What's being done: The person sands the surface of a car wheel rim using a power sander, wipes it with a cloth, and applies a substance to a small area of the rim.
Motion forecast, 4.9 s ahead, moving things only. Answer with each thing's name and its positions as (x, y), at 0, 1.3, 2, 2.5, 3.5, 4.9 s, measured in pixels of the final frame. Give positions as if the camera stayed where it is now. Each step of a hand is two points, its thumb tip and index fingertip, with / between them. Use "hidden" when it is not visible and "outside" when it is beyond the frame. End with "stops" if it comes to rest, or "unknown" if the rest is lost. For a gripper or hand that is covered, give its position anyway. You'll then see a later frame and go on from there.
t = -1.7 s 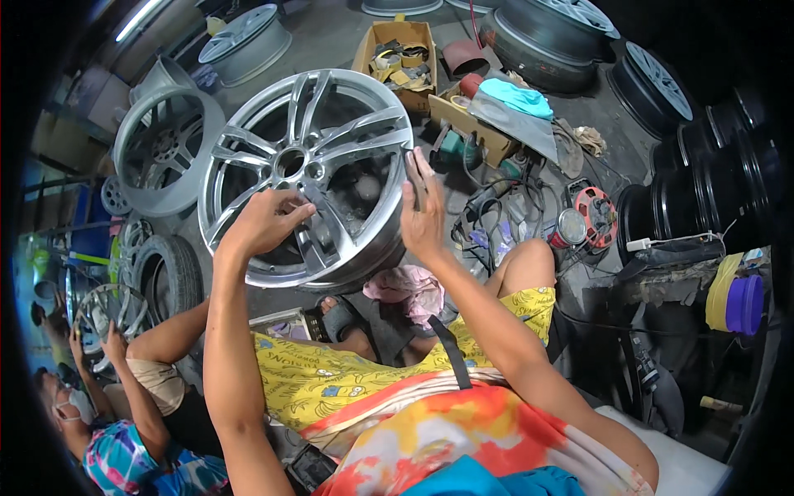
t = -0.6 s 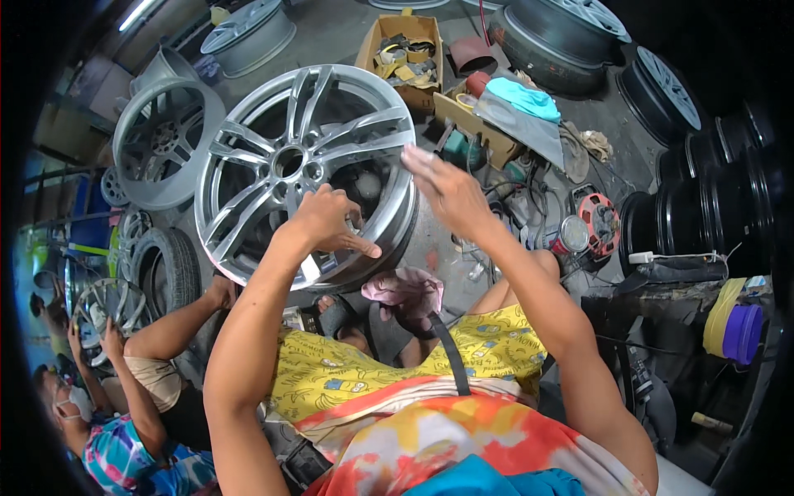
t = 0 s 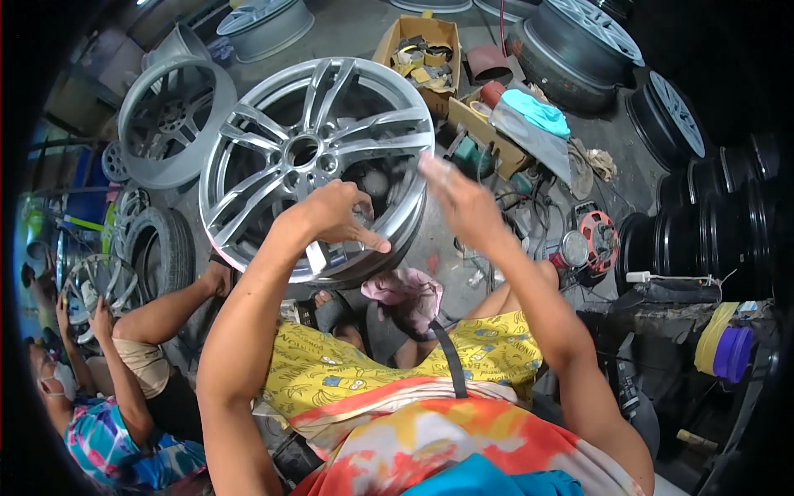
silver double-spoke wheel rim: (316, 165) (311, 171) (308, 173) (309, 173) (323, 164) (348, 158)
black and yellow sanding block: (428, 175) (425, 175) (418, 192) (428, 176) (458, 142) (449, 267)
left hand: (384, 251)/(361, 217) (380, 253)/(359, 215) (379, 259)/(359, 221) (379, 254)/(359, 215) (384, 251)/(354, 218) (457, 273)/(450, 246)
right hand: (430, 196)/(422, 172) (422, 187)/(418, 167) (422, 194)/(422, 173) (422, 190)/(418, 167) (454, 147)/(455, 141) (457, 250)/(438, 258)

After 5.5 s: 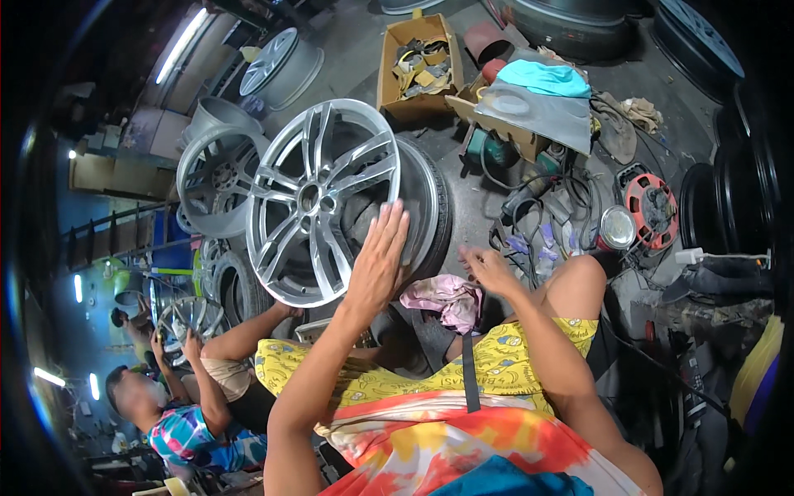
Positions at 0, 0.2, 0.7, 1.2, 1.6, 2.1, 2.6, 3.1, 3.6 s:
black and yellow sanding block: (403, 228) (402, 210) (403, 224) (401, 199) (383, 233) (374, 255) (400, 205) (400, 162) (406, 182)
left hand: (395, 254)/(403, 206) (399, 229)/(402, 185) (391, 248)/(397, 200) (393, 225)/(403, 176) (374, 250)/(395, 212) (365, 263)/(397, 241) (388, 218)/(412, 181) (383, 179)/(397, 142) (411, 211)/(411, 168)
right hand: (461, 246)/(465, 259) (453, 258)/(465, 264) (446, 267)/(464, 275) (448, 265)/(464, 271) (457, 260)/(471, 266) (461, 259)/(472, 268) (462, 261)/(475, 268) (464, 260)/(478, 272) (459, 268)/(478, 276)

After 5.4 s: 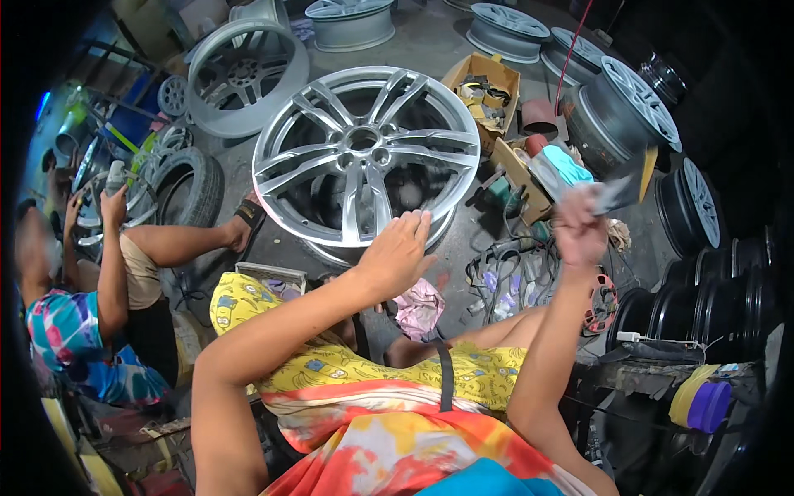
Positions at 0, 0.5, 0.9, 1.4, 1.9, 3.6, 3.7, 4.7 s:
black and yellow sanding block: (624, 186) (508, 216) (499, 212) (506, 271) (486, 272) (476, 278) (455, 236) (475, 182)
left hand: (435, 256)/(427, 208) (471, 212)/(468, 176) (462, 184)/(445, 149) (481, 170)/(451, 127) (444, 217)/(443, 137) (327, 177)/(303, 175) (331, 176)/(301, 181) (329, 195)/(310, 196)
right hand: (607, 203)/(593, 191) (515, 224)/(521, 229) (512, 228)/(517, 230) (514, 287)/(520, 290) (495, 280)/(501, 282) (467, 264)/(474, 254) (447, 224)/(454, 220) (478, 169)/(467, 182)

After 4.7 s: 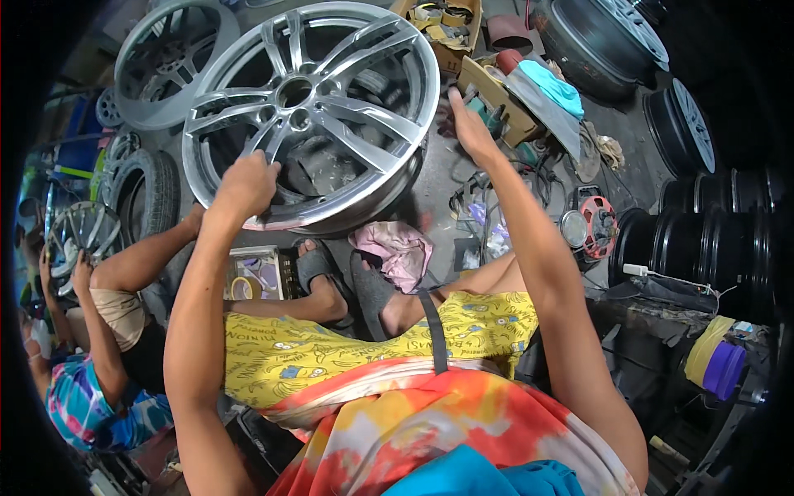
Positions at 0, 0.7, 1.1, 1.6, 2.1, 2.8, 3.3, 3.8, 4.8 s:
small grey piece of sandpaper: hidden hidden (478, 185) (481, 151) (452, 127) (453, 127) (451, 129) (451, 123) (450, 129)
left hand: (282, 158)/(262, 165) (344, 174)/(331, 160) (385, 127)/(376, 101) (398, 100)/(385, 103) (384, 130)/(370, 128) stops
right hand: (453, 94)/(443, 109) (466, 195)/(479, 195) (474, 184)/(480, 183) (480, 151)/(474, 147) (453, 121)/(454, 135) (452, 122)/(456, 129) (447, 124)/(453, 131) (453, 121)/(458, 127) (447, 125)/(450, 135)

